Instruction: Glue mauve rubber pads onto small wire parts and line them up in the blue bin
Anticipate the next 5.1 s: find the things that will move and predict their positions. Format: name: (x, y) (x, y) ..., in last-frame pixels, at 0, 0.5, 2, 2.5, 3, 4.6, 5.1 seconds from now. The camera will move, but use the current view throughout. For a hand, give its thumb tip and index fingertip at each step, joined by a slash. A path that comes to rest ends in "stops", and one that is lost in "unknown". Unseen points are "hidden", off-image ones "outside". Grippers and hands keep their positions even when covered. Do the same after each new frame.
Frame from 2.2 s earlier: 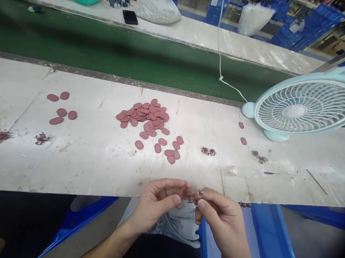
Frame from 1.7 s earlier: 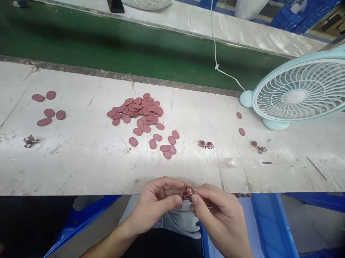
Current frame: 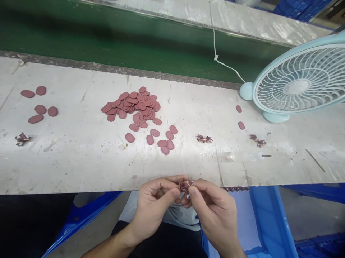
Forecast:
clear glue bottle with needle tip: (237, 156) (237, 156) (237, 156) (237, 156) (237, 156) hidden (247, 212)
mauve oval rubber pad: (181, 186) (184, 185) (217, 205) stops
small copper wire part: (187, 186) (190, 185) (217, 204) stops
mauve oval rubber pad: (162, 143) (162, 143) hidden hidden (152, 175) (190, 190) (190, 190)
right hand: (188, 188)/(182, 187) (193, 187)/(185, 186) (215, 206)/(216, 205) (214, 205)/(216, 203) (235, 201)/(230, 199) unknown

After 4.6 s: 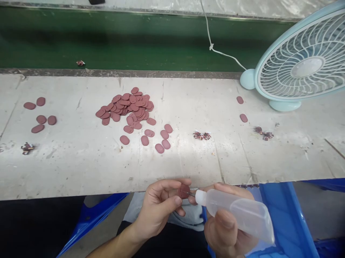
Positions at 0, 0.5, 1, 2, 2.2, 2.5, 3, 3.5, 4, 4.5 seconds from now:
clear glue bottle with needle tip: hidden (244, 217) (248, 203) (257, 157) stops
mauve oval rubber pad: (184, 191) (184, 191) (184, 192) (161, 186) (160, 185) (168, 192) (173, 195) (176, 193) (221, 199) (237, 202)
small copper wire part: (206, 136) (206, 136) (206, 136) (203, 146) (213, 155) (185, 192) (181, 191) (182, 190) (226, 196) (239, 204)
left hand: (183, 199)/(181, 186) (183, 198)/(181, 185) (182, 197)/(181, 184) (158, 186)/(160, 176) (159, 186)/(160, 177) (169, 193)/(169, 183) (175, 199)/(173, 200) (177, 197)/(178, 199) (171, 178)/(172, 165) (162, 159)/(160, 155)

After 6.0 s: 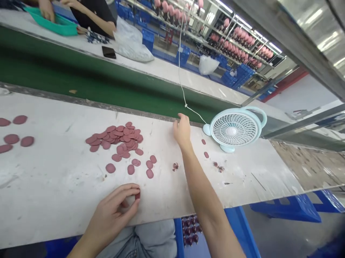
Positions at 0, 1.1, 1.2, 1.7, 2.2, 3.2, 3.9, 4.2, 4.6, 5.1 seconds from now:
clear glue bottle with needle tip: (215, 184) (215, 184) (215, 184) (212, 189) (200, 209) (199, 226) (201, 225) (201, 228) (207, 194) (205, 181)
mauve oval rubber pad: (137, 195) (135, 195) (129, 196) (150, 218) (160, 223) (162, 223) (162, 223) (162, 222) (159, 219) (152, 218)
left hand: (137, 200)/(140, 193) (132, 201)/(136, 192) (124, 202)/(128, 193) (145, 216)/(152, 209) (161, 233)/(161, 210) (160, 225)/(164, 214) (160, 225)/(162, 213) (160, 224)/(162, 213) (157, 222)/(159, 210) (149, 219)/(153, 208)
right hand: (177, 121)/(176, 116) (184, 176)/(183, 171) (206, 182)/(198, 178) (218, 185)/(209, 180) (200, 213)/(188, 203) (188, 222)/(188, 208) (191, 224)/(186, 210) (186, 220)/(181, 208) (208, 187)/(201, 181) (176, 189)/(179, 182)

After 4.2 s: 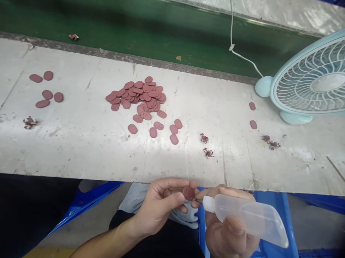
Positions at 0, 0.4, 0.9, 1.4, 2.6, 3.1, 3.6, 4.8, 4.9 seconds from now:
clear glue bottle with needle tip: (248, 217) (253, 173) (254, 157) stops
mauve oval rubber pad: (189, 193) (185, 189) (177, 186) (181, 188) (198, 191) (252, 207) (229, 200) hidden hidden
small copper wire part: (208, 153) (208, 153) (209, 154) (192, 195) (201, 191) (255, 213) (231, 202) hidden hidden
mauve oval rubber pad: (174, 139) (174, 139) (174, 139) (174, 139) (174, 139) (175, 147) (177, 153) hidden hidden
small copper wire part: (74, 37) (74, 37) (74, 37) (74, 37) (74, 37) (74, 37) (74, 37) (74, 37) (184, 22)
left hand: (186, 195)/(189, 184) (182, 191)/(185, 180) (173, 186)/(178, 176) (177, 194)/(179, 183) (193, 195)/(195, 190) (176, 161)/(179, 152) (179, 158)/(182, 151) (162, 164)/(167, 156) (163, 164)/(168, 156)
right hand: (226, 203)/(215, 184) (258, 165)/(247, 156) (206, 160)/(210, 153) (196, 198)/(194, 192) (210, 191)/(207, 186) (262, 214)/(258, 209) (230, 200)/(231, 199) (185, 66)/(183, 61) (178, 50)/(181, 45)

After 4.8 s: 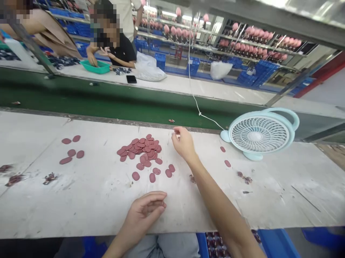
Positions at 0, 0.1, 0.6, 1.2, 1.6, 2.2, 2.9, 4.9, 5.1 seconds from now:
clear glue bottle with needle tip: (231, 191) (231, 191) (231, 191) (231, 191) (231, 192) (223, 223) (224, 222) hidden (241, 203)
mauve oval rubber pad: hidden hidden hidden (159, 204) (160, 214) (178, 234) (181, 232) stops
small copper wire part: (172, 121) (171, 123) (174, 132) (202, 192) stops
left hand: (162, 206)/(165, 199) (162, 206)/(166, 199) (162, 206)/(166, 199) (160, 206)/(162, 198) (159, 214)/(161, 206) (178, 246)/(177, 219) (177, 233)/(179, 226) (182, 237)/(182, 222) (181, 236)/(180, 222)
right hand: (173, 133)/(172, 130) (168, 123)/(170, 120) (168, 132)/(169, 129) (227, 197)/(221, 193) (236, 187)/(228, 184) (225, 220)/(210, 215) (227, 223)/(212, 214) unknown

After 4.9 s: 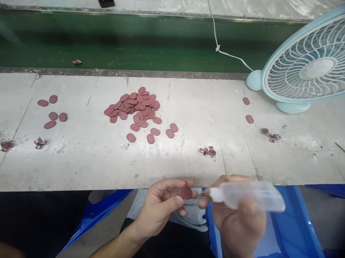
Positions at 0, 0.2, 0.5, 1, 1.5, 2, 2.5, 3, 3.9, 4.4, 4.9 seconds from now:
clear glue bottle with needle tip: hidden (265, 164) (252, 154) stops
mauve oval rubber pad: (185, 193) (184, 191) (180, 189) (177, 189) (185, 192) (184, 192) (186, 193) (188, 189) (251, 208) (235, 206) (235, 205)
small copper wire part: (211, 152) (211, 152) (211, 152) (220, 161) (191, 191) (190, 190) (193, 192) (196, 189) (255, 211) (238, 207) (238, 205)
mauve oval rubber pad: (174, 128) (174, 128) (174, 128) (174, 128) (174, 128) (174, 128) (174, 128) (174, 128) (179, 130) (175, 144) (170, 163)
left hand: (184, 199)/(184, 184) (182, 197)/(182, 184) (177, 192)/(178, 181) (173, 190)/(177, 181) (183, 199)/(182, 188) (183, 198)/(181, 195) (186, 199)/(185, 199) (188, 195)/(188, 196) (184, 131)/(177, 131) unknown

